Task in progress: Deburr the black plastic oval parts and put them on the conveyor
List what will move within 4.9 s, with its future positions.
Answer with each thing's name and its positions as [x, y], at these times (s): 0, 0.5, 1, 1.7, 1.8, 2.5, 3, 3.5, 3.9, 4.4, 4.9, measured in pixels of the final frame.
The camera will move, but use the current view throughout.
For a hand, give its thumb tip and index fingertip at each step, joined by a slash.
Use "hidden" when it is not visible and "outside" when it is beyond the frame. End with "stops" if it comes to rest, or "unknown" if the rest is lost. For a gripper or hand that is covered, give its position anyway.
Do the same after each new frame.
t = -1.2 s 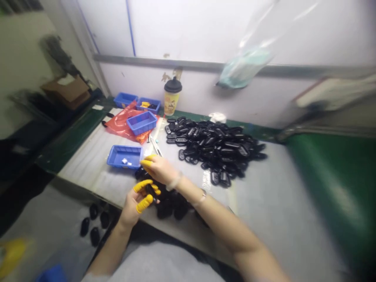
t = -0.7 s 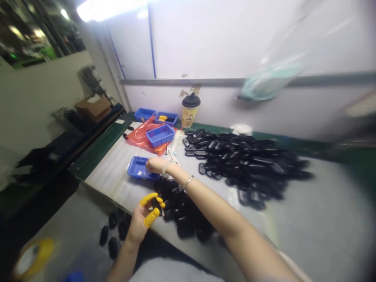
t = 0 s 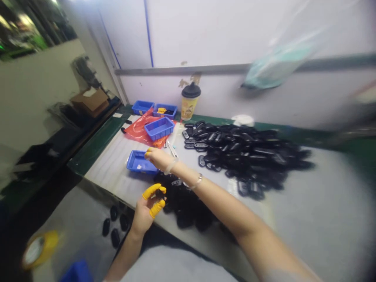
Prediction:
black plastic oval part: [159, 195] [191, 208] [196, 204] [200, 206] [201, 208] [198, 215] [196, 213] [192, 209] [190, 209] [188, 211] [131, 182]
small white pad: hidden [202, 214] [229, 217] [210, 207] [212, 206] [210, 213] [205, 217] [203, 206] [199, 210] [199, 201] [202, 204]
left hand: [163, 202]/[158, 187] [191, 217]/[192, 200] [194, 199]/[201, 191] [196, 194]/[192, 197] [197, 195]/[194, 203] [195, 198]/[193, 205] [196, 195]/[192, 202] [192, 193]/[189, 201] [187, 197]/[188, 199] [189, 198]/[188, 201] [135, 177]/[131, 178]
right hand: [147, 162]/[147, 162] [207, 217]/[205, 214] [232, 222]/[233, 216] [217, 213]/[213, 207] [217, 211]/[216, 206] [216, 219]/[210, 215] [212, 223]/[205, 219] [208, 219]/[202, 212] [206, 218]/[200, 212] [203, 210]/[198, 205] [207, 208]/[203, 204]

